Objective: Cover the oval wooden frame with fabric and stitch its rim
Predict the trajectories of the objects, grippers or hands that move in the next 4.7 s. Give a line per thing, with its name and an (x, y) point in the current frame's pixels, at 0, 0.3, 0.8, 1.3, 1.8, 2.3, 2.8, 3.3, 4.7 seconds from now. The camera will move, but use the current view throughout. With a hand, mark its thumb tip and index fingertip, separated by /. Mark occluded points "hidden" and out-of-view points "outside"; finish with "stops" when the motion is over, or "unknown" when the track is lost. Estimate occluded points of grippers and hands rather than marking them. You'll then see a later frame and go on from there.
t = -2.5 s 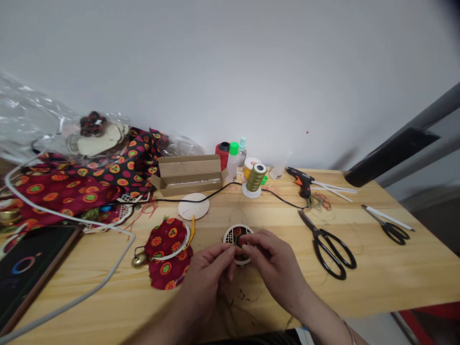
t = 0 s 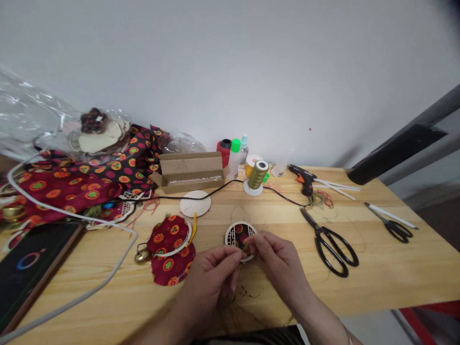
round wooden lattice frame with dark patterned fabric: (241, 241) (241, 241) (241, 241) (242, 241) (242, 242) (243, 243) (243, 250) (239, 267) (238, 260)
left hand: (242, 252)/(245, 265) (244, 253)/(245, 267) (246, 255)/(248, 259) (246, 256)/(248, 262) (232, 244)/(234, 242) (232, 244)/(229, 240) (231, 245)/(230, 238) (231, 245)/(231, 243) (234, 257)/(233, 258)
right hand: (256, 236)/(245, 248) (245, 249)/(243, 252) (249, 249)/(248, 257) (254, 251)/(250, 260) (261, 238)/(253, 235) (265, 237)/(259, 223) (260, 242)/(256, 228) (258, 245)/(255, 249) (256, 279)/(250, 250)

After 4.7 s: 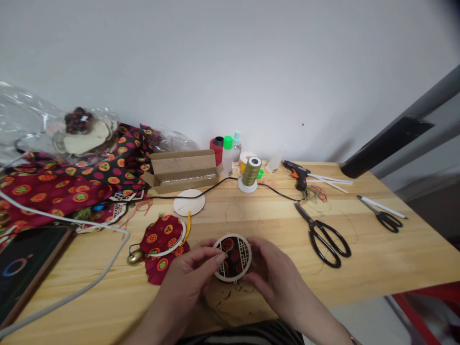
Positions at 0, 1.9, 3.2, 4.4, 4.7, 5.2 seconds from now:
round wooden lattice frame with dark patterned fabric: (232, 257) (267, 223) (248, 234) stops
long olive-green thread: (219, 307) hidden (242, 272) stops
right hand: (250, 274)/(244, 246) (277, 214)/(271, 216) (259, 226)/(253, 223) (244, 244)/(259, 212) (244, 246)/(264, 213) (242, 248)/(264, 214)

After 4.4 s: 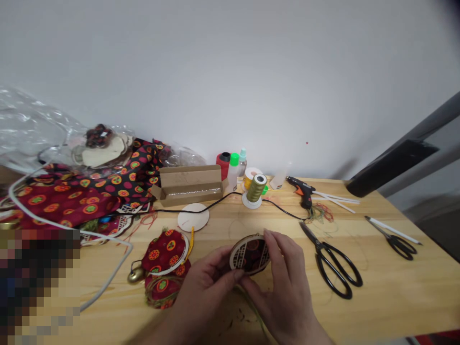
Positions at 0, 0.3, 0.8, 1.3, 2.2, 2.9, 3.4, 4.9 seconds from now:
round wooden lattice frame with dark patterned fabric: (250, 255) (252, 254) (252, 255) (252, 255) (253, 258) (255, 262) (255, 262) (250, 270)
left hand: (246, 270)/(248, 244) (241, 269)/(246, 248) (235, 257)/(242, 241) (234, 258)/(242, 242) (241, 266)/(246, 251) (237, 268)/(243, 255) (237, 270)/(240, 261) (234, 266)/(238, 257)
right hand: (250, 267)/(266, 233) (249, 269)/(271, 235) (247, 271)/(271, 235) (247, 272)/(270, 235) (262, 270)/(277, 233) (277, 260)/(271, 256) (277, 261)/(273, 258) (268, 268)/(263, 267)

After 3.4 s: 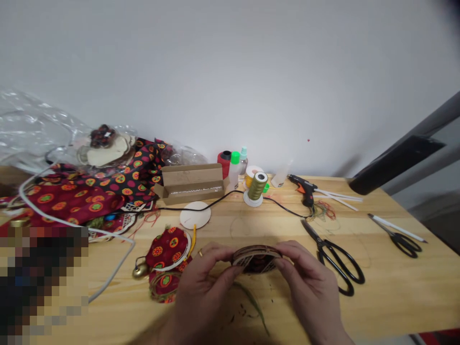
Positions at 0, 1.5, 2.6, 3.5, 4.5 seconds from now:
round wooden lattice frame with dark patterned fabric: (256, 259) (251, 266) (245, 257) (245, 266) (258, 289)
left hand: (238, 266)/(241, 257) (236, 263)/(239, 253) (231, 250)/(232, 245) (233, 251)/(235, 242) (251, 278)/(254, 269)
right hand: (278, 258)/(273, 255) (268, 264)/(264, 263) (261, 264)/(257, 253) (263, 267)/(260, 275) (272, 277)/(279, 293)

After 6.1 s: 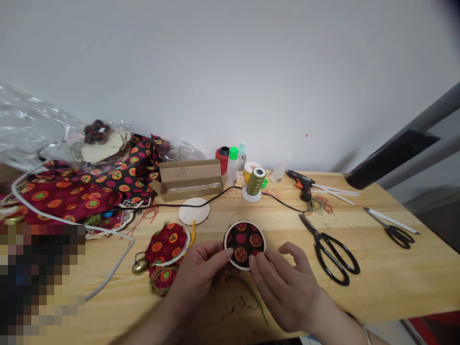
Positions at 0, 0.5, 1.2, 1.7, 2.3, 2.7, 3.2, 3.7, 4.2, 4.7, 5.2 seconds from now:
round wooden lattice frame with dark patterned fabric: (244, 245) (254, 256) (258, 262) (259, 264) (262, 264) (275, 242) (276, 252) (263, 262) (260, 268) (261, 270) (260, 266)
left hand: (235, 249)/(237, 260) (246, 262)/(254, 259) (249, 267)/(259, 260) (249, 269)/(260, 263) (246, 261)/(255, 251) (236, 248)/(235, 235) (234, 249)/(235, 258) (245, 258)/(249, 247) (247, 260)/(252, 251) (249, 262)/(252, 255) (252, 266)/(255, 258)
right hand: (265, 279)/(250, 266) (268, 237)/(262, 225) (263, 238)/(259, 240) (260, 239)/(257, 242) (264, 235)/(264, 243) (282, 220)/(278, 226) (281, 225)/(279, 233) (266, 236)/(265, 243) (259, 241)/(262, 249) (258, 243)/(261, 251) (261, 238)/(263, 248)

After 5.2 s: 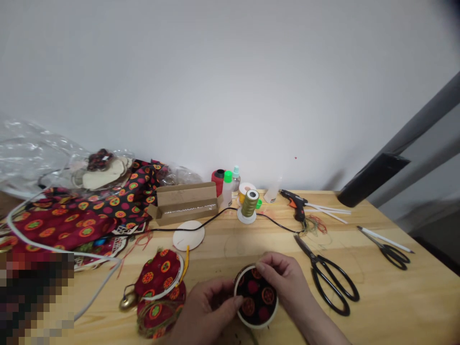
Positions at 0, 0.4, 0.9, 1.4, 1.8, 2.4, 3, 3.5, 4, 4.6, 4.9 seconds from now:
round wooden lattice frame with dark patterned fabric: (256, 296) (255, 290) (251, 291) (247, 279) (241, 270) (244, 271) (244, 273) (238, 291) (247, 298) (245, 299) (246, 304)
left hand: (247, 297)/(250, 287) (245, 293)/(248, 290) (241, 292)/(244, 292) (236, 283)/(237, 285) (230, 274)/(231, 278) (233, 278)/(234, 279) (231, 281)/(237, 273) (228, 274)/(230, 268) (233, 281)/(234, 284) (234, 280)/(234, 285) (235, 283)/(236, 289)
right hand: (256, 265)/(258, 275) (258, 261)/(260, 270) (257, 262)/(258, 271) (261, 259)/(256, 270) (258, 266)/(251, 263) (260, 264)/(258, 270) (260, 265)/(260, 273) (254, 279)/(256, 283) (258, 279)/(262, 286) (258, 277)/(262, 285) (260, 271)/(257, 282)

